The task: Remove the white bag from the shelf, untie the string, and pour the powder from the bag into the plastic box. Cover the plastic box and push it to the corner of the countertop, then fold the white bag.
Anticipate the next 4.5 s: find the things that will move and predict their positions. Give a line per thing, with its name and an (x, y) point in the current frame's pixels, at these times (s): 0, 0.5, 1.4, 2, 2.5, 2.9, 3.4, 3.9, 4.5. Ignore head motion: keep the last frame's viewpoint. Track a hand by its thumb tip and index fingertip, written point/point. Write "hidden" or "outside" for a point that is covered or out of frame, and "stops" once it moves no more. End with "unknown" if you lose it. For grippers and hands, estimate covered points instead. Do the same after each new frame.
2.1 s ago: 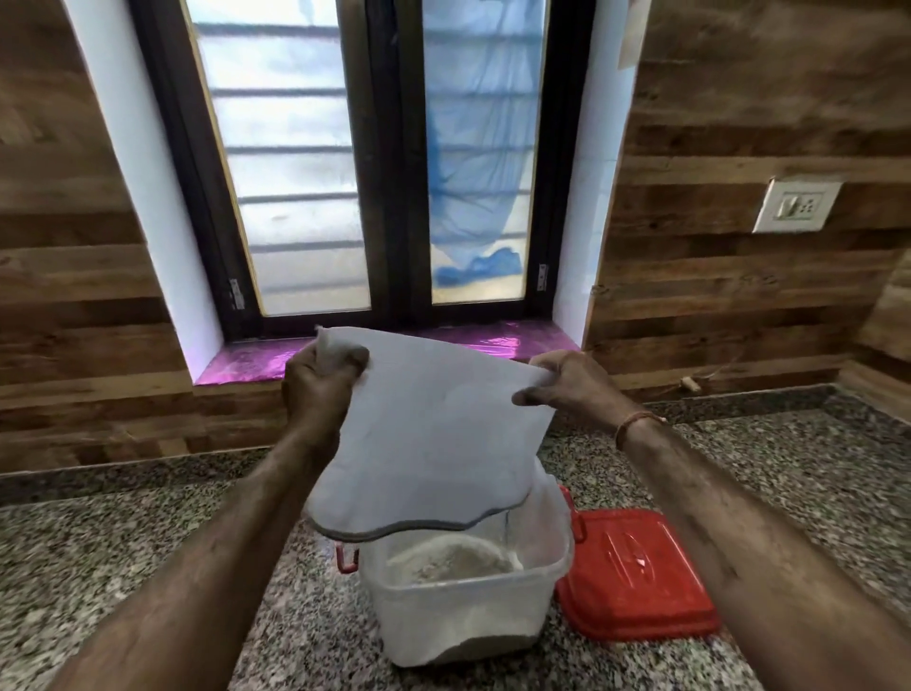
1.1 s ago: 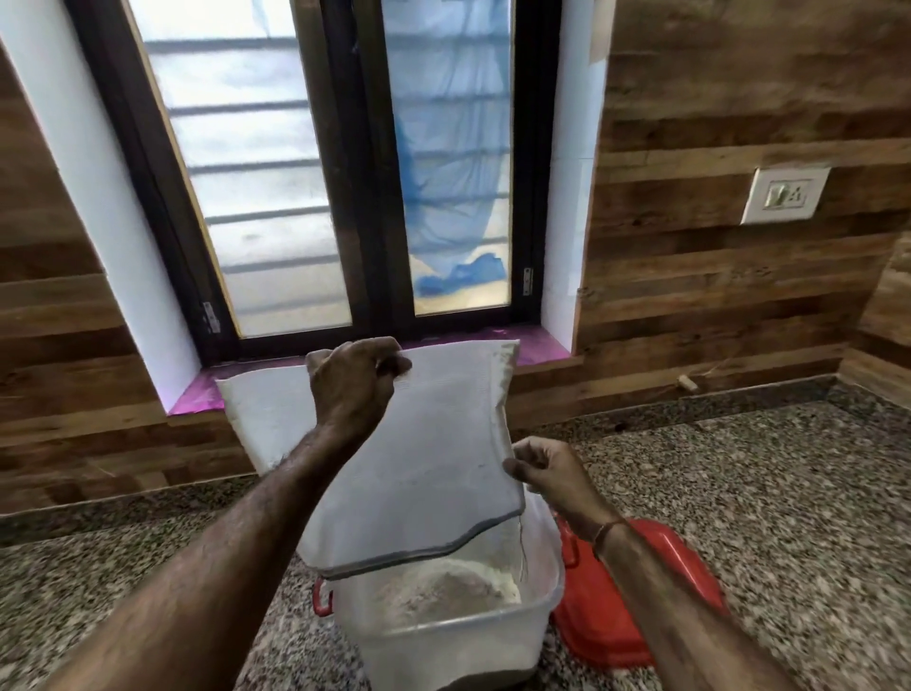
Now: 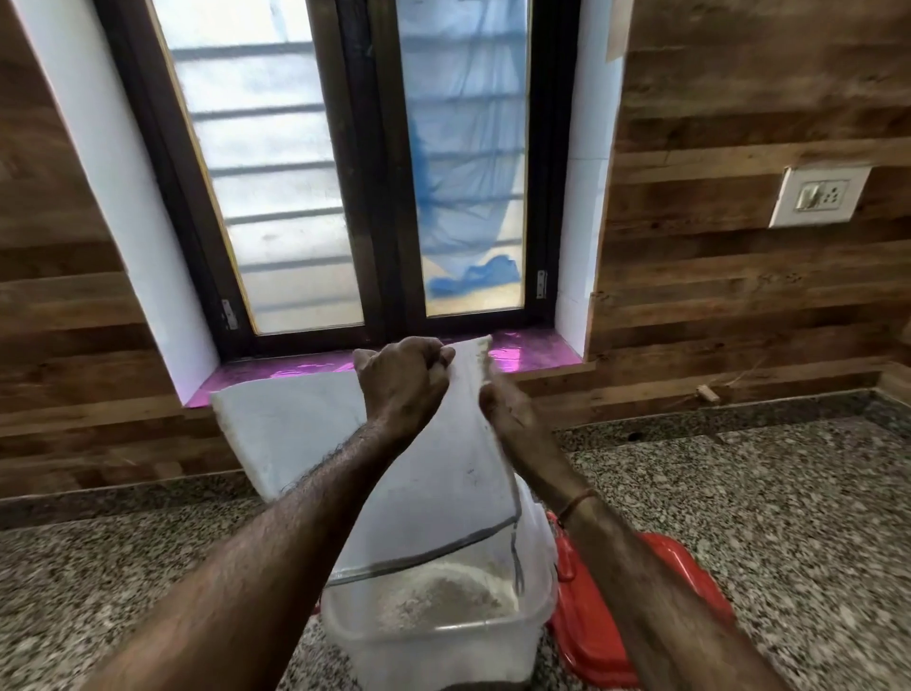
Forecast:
white woven bag: (401, 473) (395, 484) (393, 461) (359, 438) (175, 458) (108, 682) outside outside outside
red plastic lid: (605, 620) (605, 620) (605, 620) (605, 620) (605, 620) (605, 620) (605, 620) (605, 620) (647, 604)
left hand: (443, 341)/(441, 365) (443, 360)/(447, 371) (432, 340)/(429, 359) (316, 350)/(298, 356) (86, 397)/(73, 426) outside outside (246, 515)/(219, 493) (574, 546)/(520, 501)
right hand: (481, 380)/(487, 350) (527, 382)/(532, 360) (487, 499)/(484, 489) (478, 475)/(483, 470) (295, 469)/(298, 465) (193, 606)/(208, 573) outside/(239, 657) (292, 518)/(306, 474) (638, 593)/(685, 554)

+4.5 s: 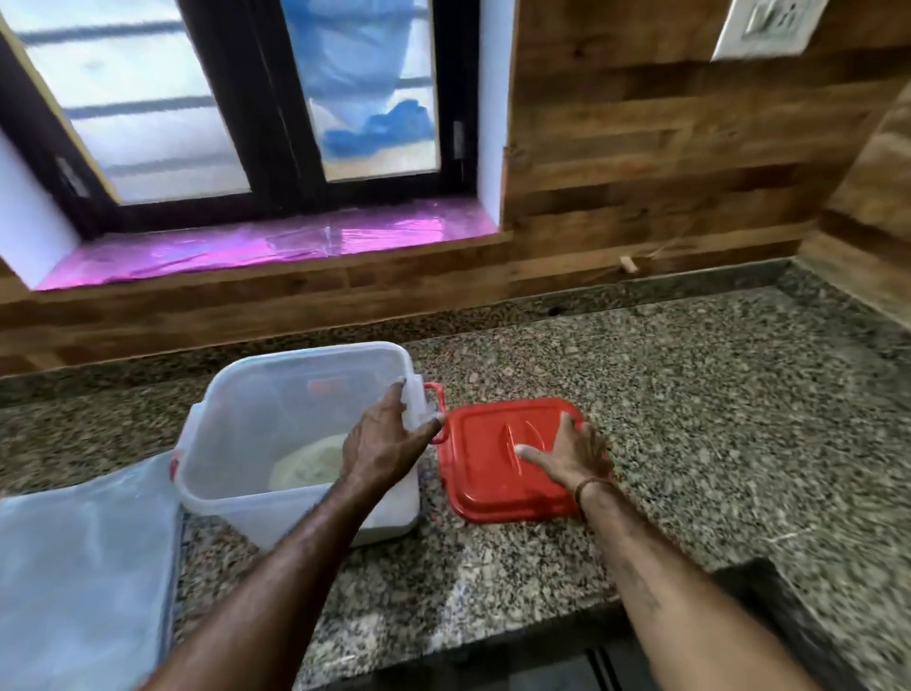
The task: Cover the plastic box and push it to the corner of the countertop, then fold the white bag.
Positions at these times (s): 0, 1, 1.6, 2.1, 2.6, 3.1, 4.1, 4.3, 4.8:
translucent plastic box: (302, 445) (302, 445) (302, 445) (302, 445) (302, 445) (302, 445) (330, 377) (332, 373) (328, 369)
red plastic lid: (515, 457) (549, 399) (343, 362) (316, 413) (318, 415) (311, 415) (323, 308) (323, 304) (311, 299)
left hand: (442, 412)/(398, 373) (439, 404)/(402, 370) (241, 338)/(202, 338) (224, 402)/(190, 389) (223, 400)/(196, 428) (206, 407)/(202, 419) (264, 301)/(256, 310) (264, 296)/(256, 302) (208, 334)/(175, 342)
right hand: (513, 449)/(566, 414) (594, 399)/(619, 395) (407, 342)/(438, 341) (372, 385)/(415, 382) (375, 389)/(429, 394) (387, 384)/(417, 365) (375, 284)/(393, 295) (378, 281)/(394, 290) (329, 290)/(371, 261)

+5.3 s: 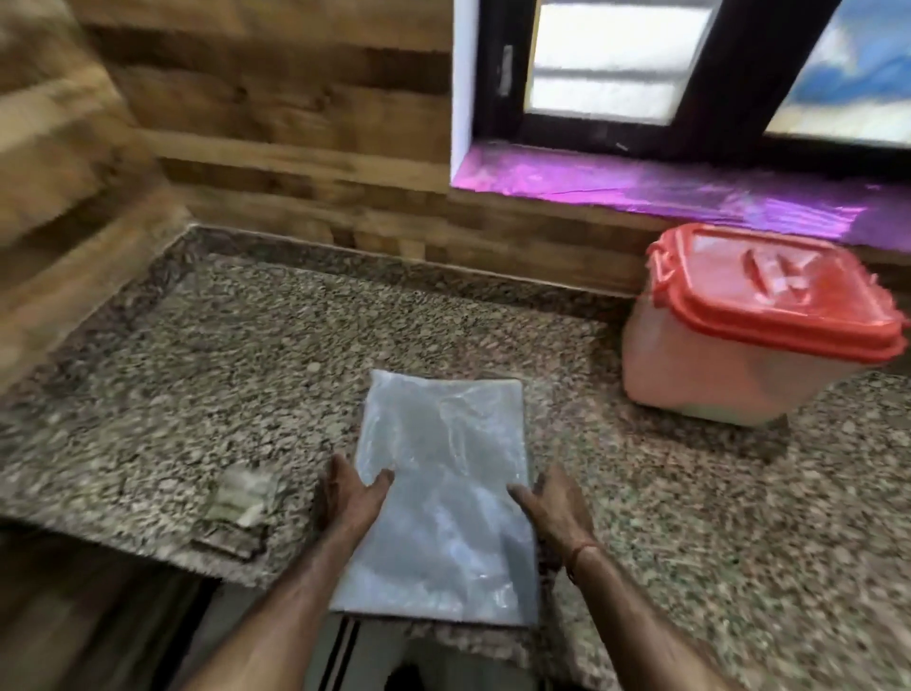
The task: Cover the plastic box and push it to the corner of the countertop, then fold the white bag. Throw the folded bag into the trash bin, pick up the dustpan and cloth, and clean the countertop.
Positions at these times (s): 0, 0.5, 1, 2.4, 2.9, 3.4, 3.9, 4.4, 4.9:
white woven bag: (441, 496) (445, 506) (467, 418) (495, 470) (484, 470) (403, 463) (197, 665) outside outside
left hand: (390, 463)/(334, 453) (354, 485)/(348, 495) (374, 385)/(366, 410) (460, 448)/(459, 469) (463, 447)/(445, 466) (361, 510)/(339, 505) outside outside outside
right hand: (506, 487)/(539, 483) (499, 495)/(511, 503) (537, 416)/(542, 433) (547, 443)/(533, 445) (535, 461)/(545, 480) (468, 482)/(492, 496) outside outside outside

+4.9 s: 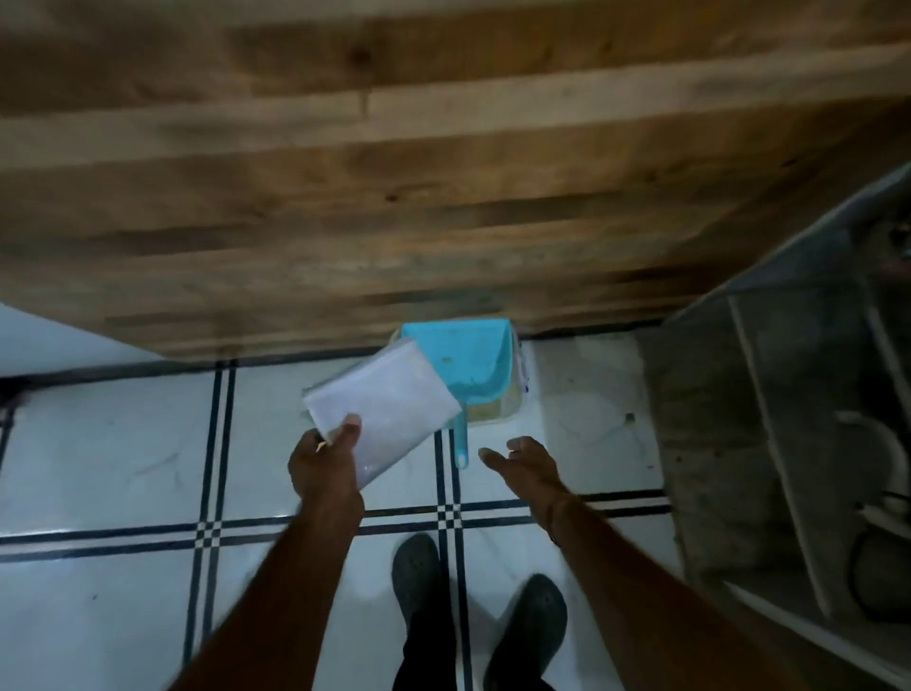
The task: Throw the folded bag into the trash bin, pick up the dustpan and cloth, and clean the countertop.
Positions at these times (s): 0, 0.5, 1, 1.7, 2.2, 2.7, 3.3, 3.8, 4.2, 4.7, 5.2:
white woven bag: (384, 407) (370, 402) (445, 375) hidden hidden hidden hidden hidden hidden hidden hidden
blue dustpan: (463, 362) (468, 358) (557, 401) (765, 472) hidden hidden hidden hidden hidden outside outside
left hand: (359, 415)/(351, 424) (355, 418)/(346, 424) (432, 387)/(426, 389) (627, 398)/(593, 364) outside unknown
right hand: (477, 451)/(504, 444) (459, 430)/(462, 432) (556, 465)/(550, 479) outside unknown

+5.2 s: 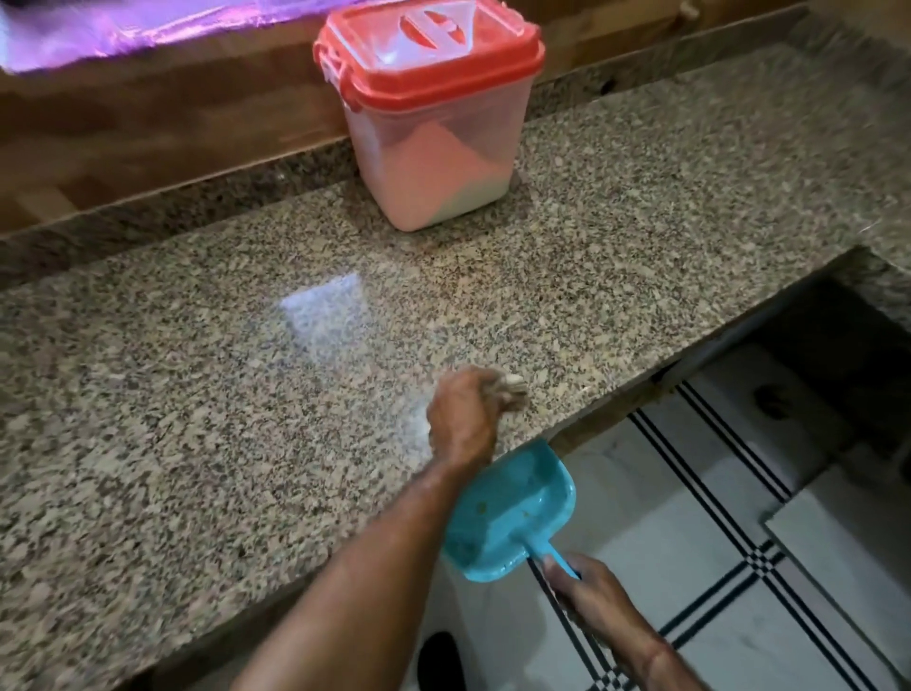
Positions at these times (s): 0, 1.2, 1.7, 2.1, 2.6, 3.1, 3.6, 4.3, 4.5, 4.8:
blue dustpan: (508, 510) (583, 456) (600, 439) (615, 437) (628, 438) (604, 452) (575, 453) (592, 466) (595, 468) (605, 467)
small greenish cloth: (505, 388) (509, 298) (603, 292) (625, 297) (676, 330) (648, 345) (565, 336) (563, 379) (468, 391) (565, 377)
left hand: (507, 386)/(511, 378) (523, 285)/(515, 288) (611, 284)/(611, 291) (633, 292)/(631, 292) (677, 332)/(676, 333) (662, 338)/(655, 347) (564, 326)/(579, 335) (555, 374)/(559, 381) (469, 390)/(469, 398) (557, 370)/(562, 380)
right hand: (543, 557)/(563, 587) (638, 474)/(653, 497) (649, 465)/(665, 482) (668, 473)/(684, 489) (682, 482)/(697, 506) (658, 500)/(658, 525) (623, 494)/(630, 513) (634, 497)/(643, 519) (657, 496)/(657, 519) (652, 506)/(655, 530)

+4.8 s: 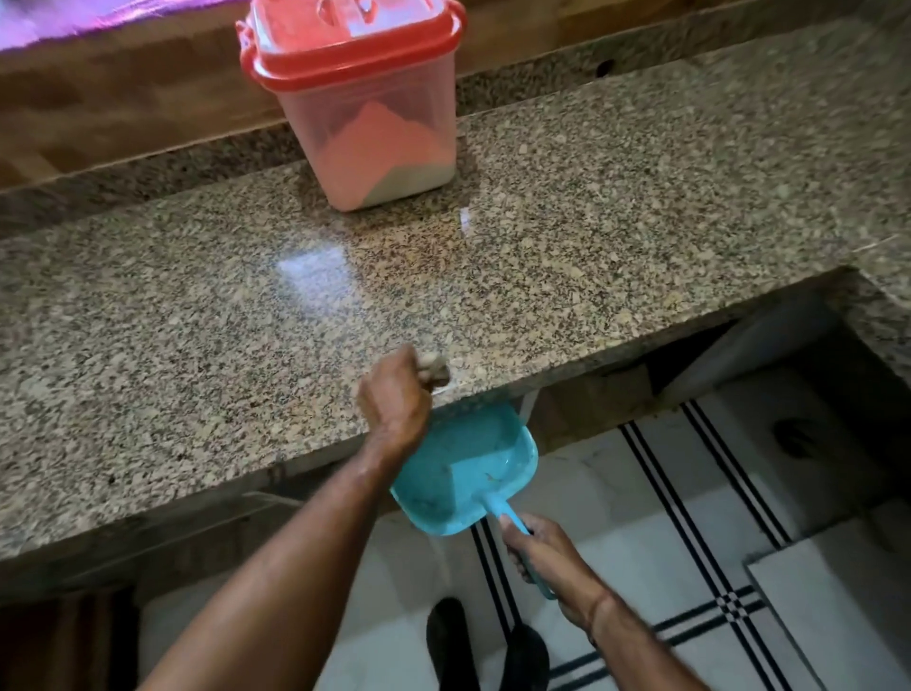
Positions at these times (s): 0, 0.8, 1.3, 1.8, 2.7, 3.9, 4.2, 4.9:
blue dustpan: (465, 467) (479, 468) (459, 463) (462, 468) (453, 484) (333, 585) outside outside
small greenish cloth: (431, 370) (488, 352) (470, 378) (443, 406) (474, 378) (297, 544) outside outside
left hand: (420, 362)/(419, 373) (479, 341)/(485, 343) (461, 365)/(454, 383) (434, 399)/(430, 414) (464, 372)/(461, 387) (287, 561)/(290, 551) outside outside
right hand: (499, 514)/(498, 538) (522, 526)/(525, 548) (493, 508)/(497, 532) (488, 512)/(480, 530) (493, 536)/(493, 557) (385, 626)/(402, 645) outside outside

